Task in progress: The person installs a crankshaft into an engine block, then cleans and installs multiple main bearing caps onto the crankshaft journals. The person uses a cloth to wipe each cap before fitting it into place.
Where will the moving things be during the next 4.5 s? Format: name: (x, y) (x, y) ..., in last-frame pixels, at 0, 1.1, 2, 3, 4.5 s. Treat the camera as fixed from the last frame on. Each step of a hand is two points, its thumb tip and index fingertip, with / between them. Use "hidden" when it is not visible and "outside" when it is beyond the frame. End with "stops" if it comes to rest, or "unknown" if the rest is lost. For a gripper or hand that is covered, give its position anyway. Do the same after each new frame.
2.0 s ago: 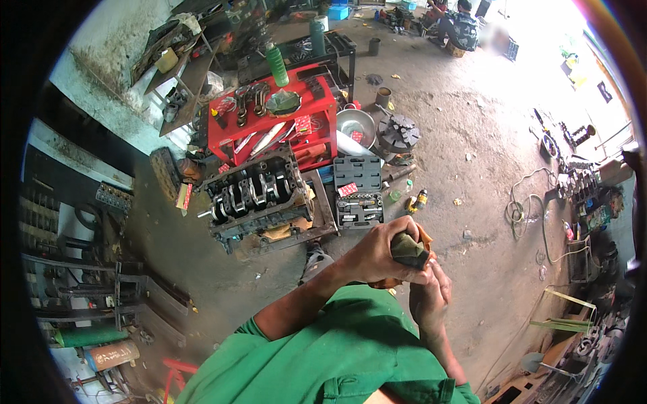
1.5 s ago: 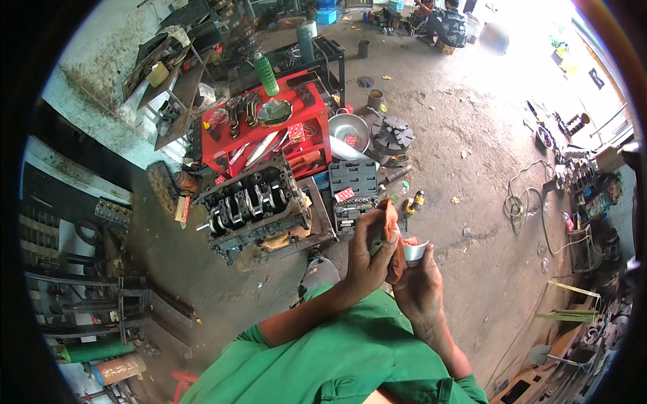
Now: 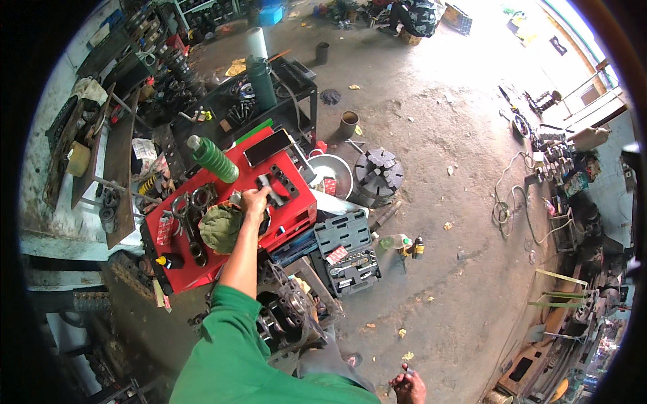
orange and green cloth: (220, 227) (220, 227) (220, 227) (234, 216) (362, 330)
silver curved bearing shell: (407, 371) outside (455, 396) hidden hidden
steel main bearing cap: (271, 191) outside outside (148, 376) outside
left hand: (269, 188)/(266, 192) outside/(454, 391) outside (175, 346)/(191, 347) (254, 386)/(272, 379)
right hand: (400, 381)/(401, 377) outside/(494, 376) (462, 388)/(461, 382) (237, 229)/(242, 223) (349, 399)/(375, 386)

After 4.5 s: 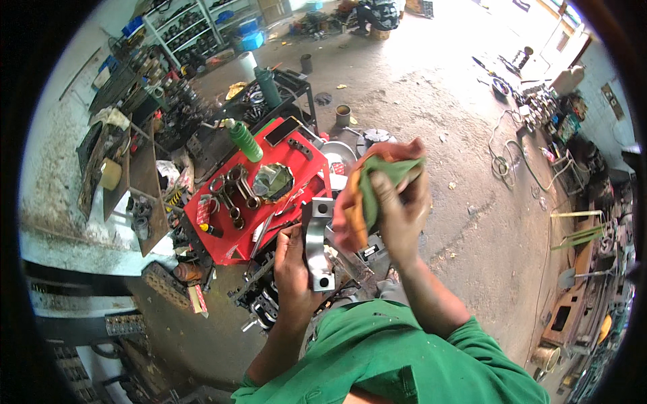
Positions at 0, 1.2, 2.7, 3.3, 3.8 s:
orange and green cloth: (372, 192) (279, 172) stops
steel main bearing cap: (318, 244) (311, 247) (461, 301) (460, 306) (458, 308)
left hand: (295, 229)/(309, 228) (240, 223)/(291, 234) (445, 277)/(466, 280) (443, 285)/(466, 287) (439, 285)/(463, 287)
right hand: (362, 179)/(378, 176) (344, 249)/(340, 214) (502, 316)/(504, 305) (484, 329)/(490, 320) (486, 331)/(489, 319)

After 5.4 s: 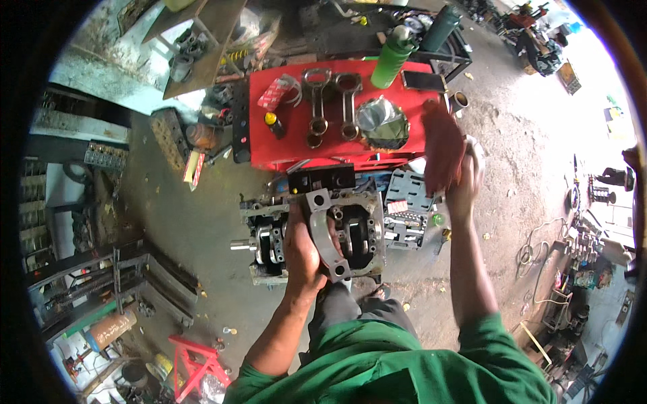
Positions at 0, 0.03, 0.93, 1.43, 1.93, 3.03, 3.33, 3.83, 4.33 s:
orange and green cloth: (442, 146) (438, 178) outside outside outside outside outside outside (407, 394)
steel main bearing cap: (322, 236) (323, 237) outside outside outside outside outside outside (322, 375)
left hand: (289, 204)/(322, 208) (290, 206)/(323, 209) (467, 395)/(464, 381) outside outside outside outside outside (331, 366)/(318, 358)
right hand: (461, 152)/(448, 136) (453, 178)/(439, 160) outside/(457, 392) outside outside outside outside outside (395, 372)/(397, 350)

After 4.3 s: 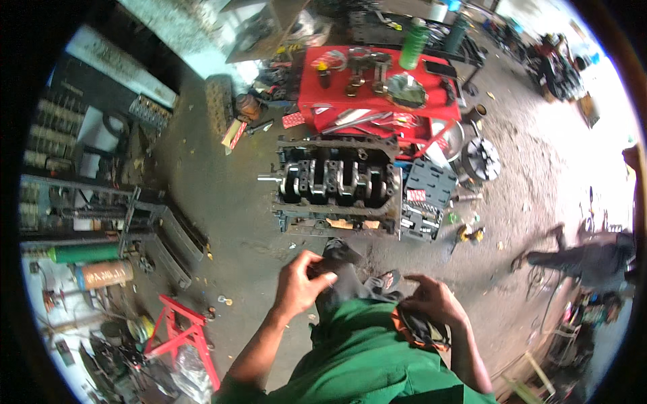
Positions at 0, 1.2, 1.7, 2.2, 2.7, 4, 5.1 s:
orange and green cloth: (420, 329) (398, 312) (393, 311) (365, 319) (364, 322) (441, 210) (386, 280)
steel main bearing cap: (321, 270) (283, 181) stops
silver curved bearing shell: hidden hidden hidden hidden (399, 86) (416, 164) (410, 221)
small clear plastic bag: hidden (401, 84) (401, 84) (401, 84) (401, 84) (424, 164) (415, 228)
left hand: (333, 276)/(321, 264) (284, 187)/(277, 186) (286, 187)/(279, 189) (333, 166)/(331, 161) (412, 107)/(409, 103) (422, 135)/(425, 157) (404, 221)/(404, 218)
right hand: (404, 306)/(408, 281) (392, 286)/(399, 288) (388, 286)/(394, 288) (368, 304)/(366, 305) (370, 317)/(370, 322) (448, 195)/(453, 175) (406, 255)/(408, 242)

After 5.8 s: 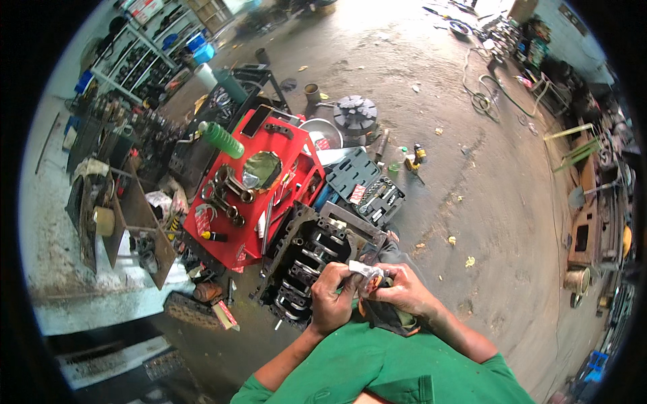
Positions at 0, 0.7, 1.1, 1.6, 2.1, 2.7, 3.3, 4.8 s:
orange and green cloth: (389, 311) (431, 217) (441, 213) (443, 205) (444, 206) (445, 215) (448, 203) (369, 173)
silver curved bearing shell: (363, 271) (386, 205) (404, 202) (405, 185) (404, 187) (404, 198) (413, 179) (415, 139)
small clear plastic bag: (366, 277) (391, 208) (408, 205) (408, 193) (410, 195) (404, 206) (303, 174) (257, 174)
left hand: (358, 276)/(353, 275) (384, 210)/(379, 212) (397, 206)/(393, 210) (397, 197)/(394, 206) (397, 189)/(400, 191) (381, 204)/(387, 198) (286, 178)/(290, 181) (338, 177)/(351, 157)
right hand: (369, 292)/(365, 282) (415, 198)/(401, 206) (422, 204)/(415, 207) (419, 191)/(411, 199) (421, 195)/(414, 200) (432, 213)/(419, 205) (426, 191)/(425, 195) (426, 167)/(421, 153)

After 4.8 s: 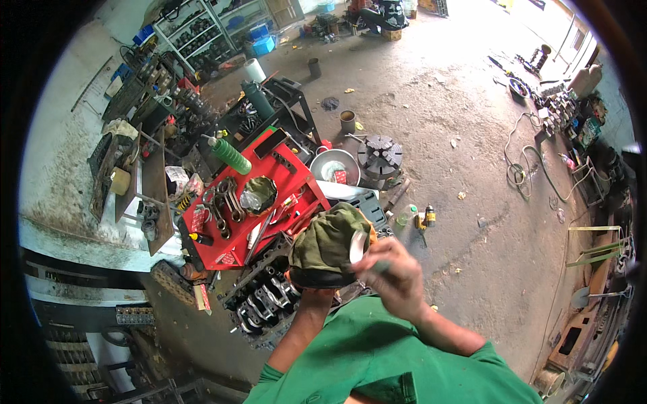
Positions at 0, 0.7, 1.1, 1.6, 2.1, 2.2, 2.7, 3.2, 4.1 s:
orange and green cloth: (329, 247) (334, 250) (340, 249) (365, 238) (419, 267) (429, 276) (435, 280) (370, 266) (354, 308)
steel main bearing cap: (285, 162) (285, 162) (285, 162) (285, 162) (285, 162) (285, 162) (276, 163) (319, 278) (311, 338)
silver curved bearing shell: (357, 247) (353, 256) (353, 248) (389, 203) (425, 230) (438, 239) (442, 243) (409, 201) (304, 300)
left hand: (296, 244)/(319, 225) (355, 268)/(335, 229) (339, 244)/(335, 234) (350, 231)/(361, 232) (292, 178)/(290, 165) (280, 167)/(284, 154) (270, 167)/(270, 159) (300, 252)/(333, 243) (324, 315)/(339, 314)
right hand: (355, 281)/(356, 265) (368, 257)/(333, 261) (366, 252)/(342, 254) (396, 220)/(387, 220) (437, 232)/(431, 236) (445, 243)/(440, 245) (449, 246)/(445, 248) (428, 212)/(413, 208) (307, 331)/(301, 318)

